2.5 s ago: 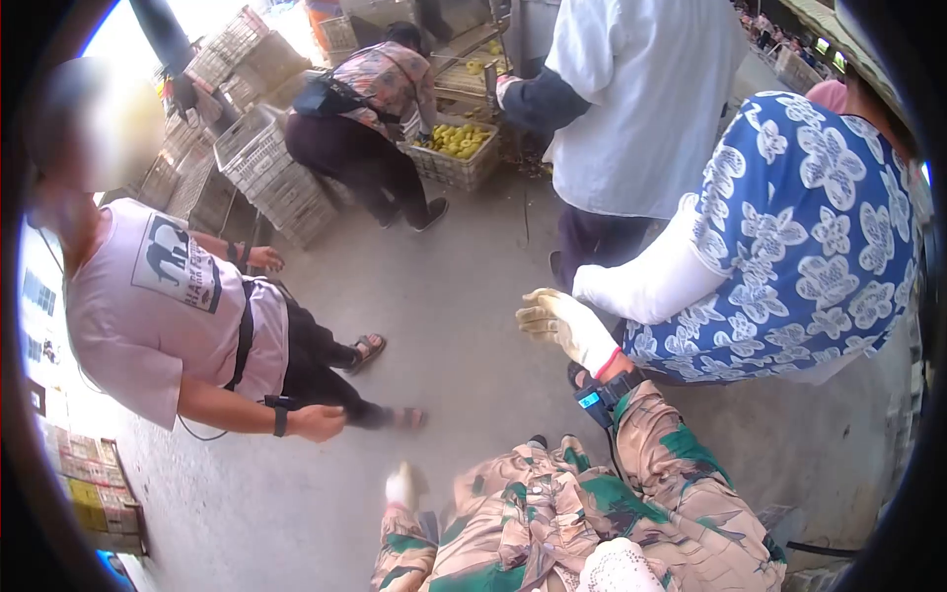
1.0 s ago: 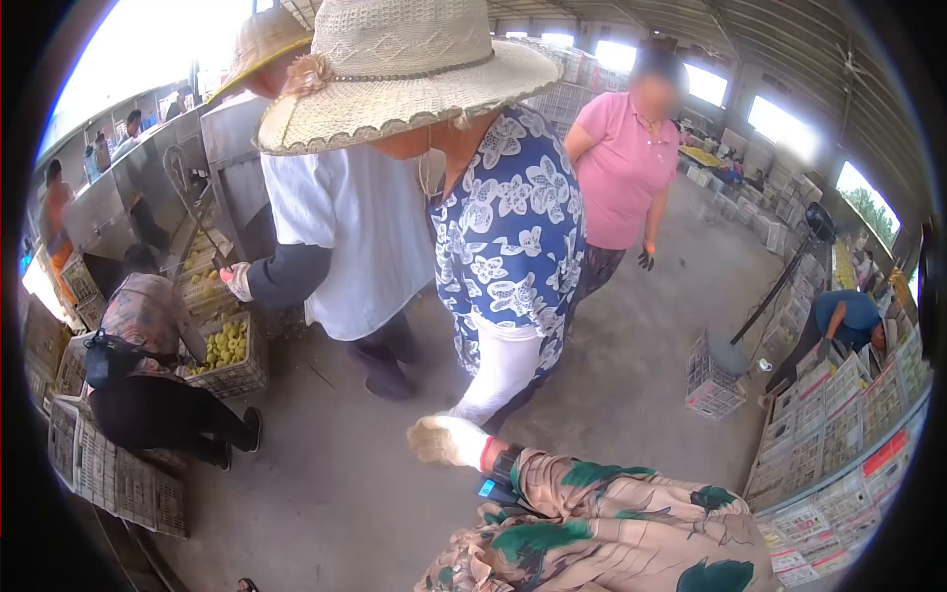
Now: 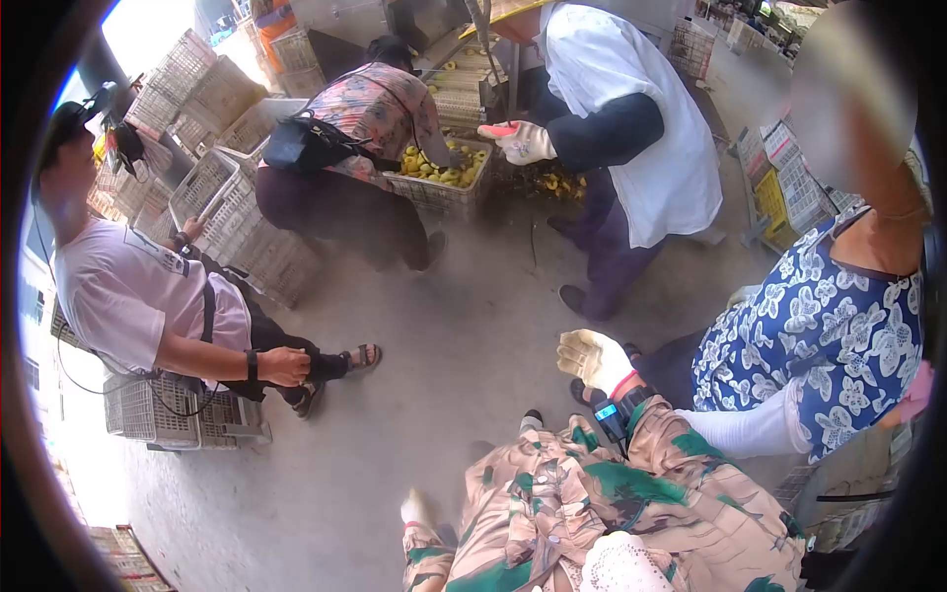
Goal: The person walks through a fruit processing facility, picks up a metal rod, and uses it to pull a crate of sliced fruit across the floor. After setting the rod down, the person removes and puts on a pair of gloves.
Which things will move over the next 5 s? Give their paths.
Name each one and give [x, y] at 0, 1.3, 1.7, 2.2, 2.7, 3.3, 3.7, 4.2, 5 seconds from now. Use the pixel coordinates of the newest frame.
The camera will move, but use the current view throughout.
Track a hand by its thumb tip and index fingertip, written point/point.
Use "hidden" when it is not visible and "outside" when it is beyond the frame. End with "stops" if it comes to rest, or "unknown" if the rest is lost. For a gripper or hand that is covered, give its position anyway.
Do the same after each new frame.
left hand: [410, 486]/[422, 495] [390, 410]/[390, 413] [376, 397]/[379, 409] [379, 380]/[381, 389] [380, 373]/[379, 382] [372, 379]/[374, 390] [382, 387]/[383, 398] [399, 388]/[399, 399] [395, 387]/[396, 396]
right hand: [586, 335]/[574, 337] [596, 386]/[587, 381] [564, 362]/[552, 365] [564, 401]/[553, 404] [543, 417]/[533, 419] [528, 419]/[522, 420] [538, 422]/[532, 424] [568, 417]/[563, 419] [569, 420]/[565, 422]

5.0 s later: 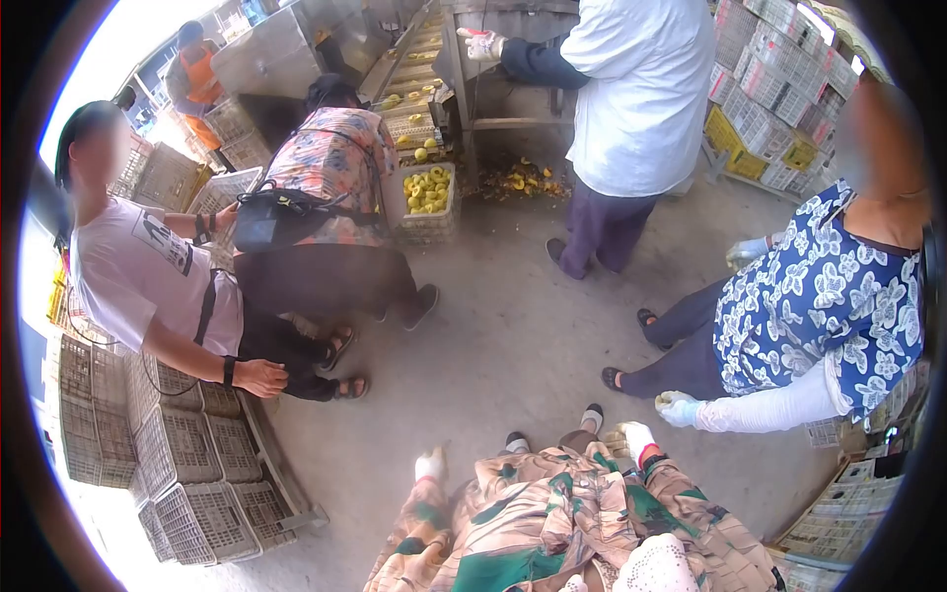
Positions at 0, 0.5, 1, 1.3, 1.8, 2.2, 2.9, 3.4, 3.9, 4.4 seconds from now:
left hand: [438, 448]/[442, 456] [436, 447]/[439, 455] [436, 445]/[440, 454] [438, 445]/[442, 453] [440, 443]/[443, 452] [431, 437]/[434, 447] [418, 433]/[421, 442] [415, 428]/[418, 436] [423, 414]/[427, 423] [430, 392]/[433, 402]
right hand: [619, 426]/[614, 428] [618, 424]/[614, 425] [621, 423]/[615, 425] [622, 424]/[616, 427] [624, 424]/[620, 423] [610, 427]/[607, 426] [590, 430]/[586, 432] [586, 424]/[581, 425] [597, 397]/[589, 405] [605, 363]/[597, 377]

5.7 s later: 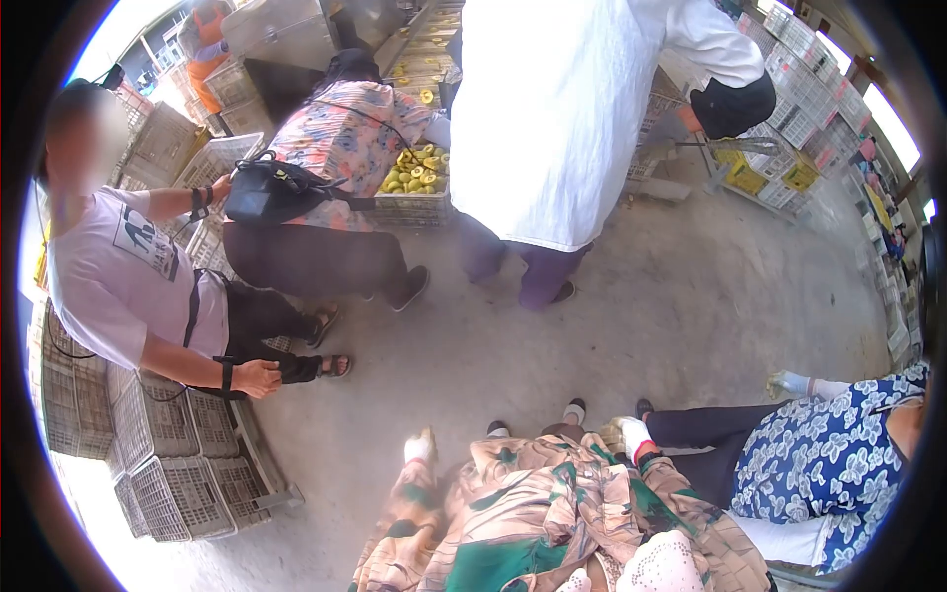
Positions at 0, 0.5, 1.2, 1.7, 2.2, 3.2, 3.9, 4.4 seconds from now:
left hand: [427, 426]/[432, 440] [434, 415]/[437, 425] [438, 428]/[440, 437] [436, 440]/[438, 449] [429, 451]/[431, 459] [395, 485]/[399, 492] [377, 493]/[381, 502] [377, 491]/[380, 499]
right hand: [616, 421]/[608, 424] [621, 399]/[614, 404] [623, 424]/[617, 425] [613, 447]/[605, 451] [610, 464]/[601, 466] [584, 516]/[580, 512] [542, 531]/[544, 522] [548, 535]/[551, 523]

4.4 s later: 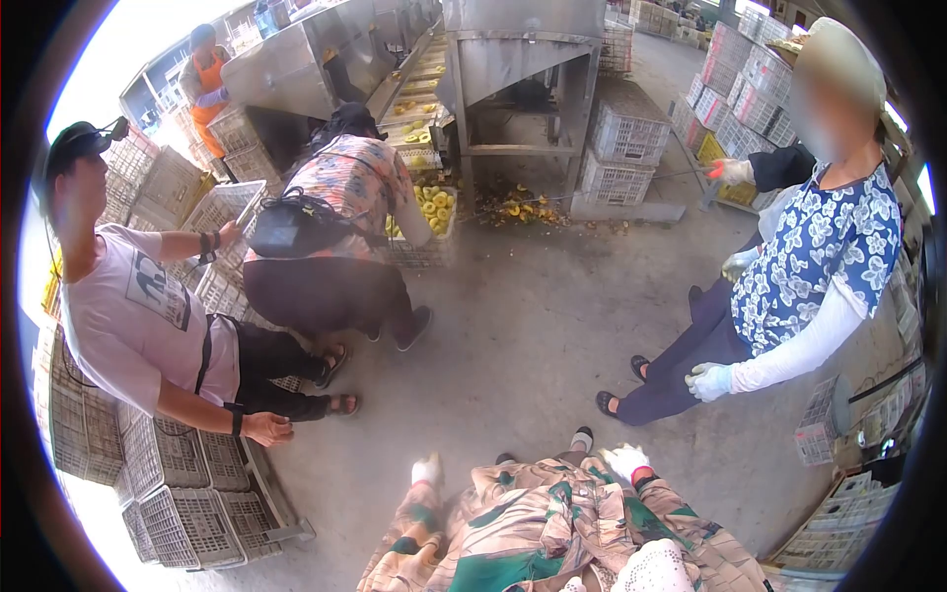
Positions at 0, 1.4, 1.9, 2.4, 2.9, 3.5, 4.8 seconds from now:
left hand: [434, 453]/[439, 463] [438, 448]/[441, 458] [442, 447]/[446, 458] [447, 447]/[450, 457] [473, 439]/[474, 447] [522, 447]/[523, 456] [647, 316]/[635, 310]
right hand: [606, 458]/[605, 450] [614, 436]/[614, 446] [616, 435]/[614, 446] [621, 434]/[619, 445] [639, 443]/[637, 453] [679, 432]/[675, 442] [713, 425]/[706, 434]

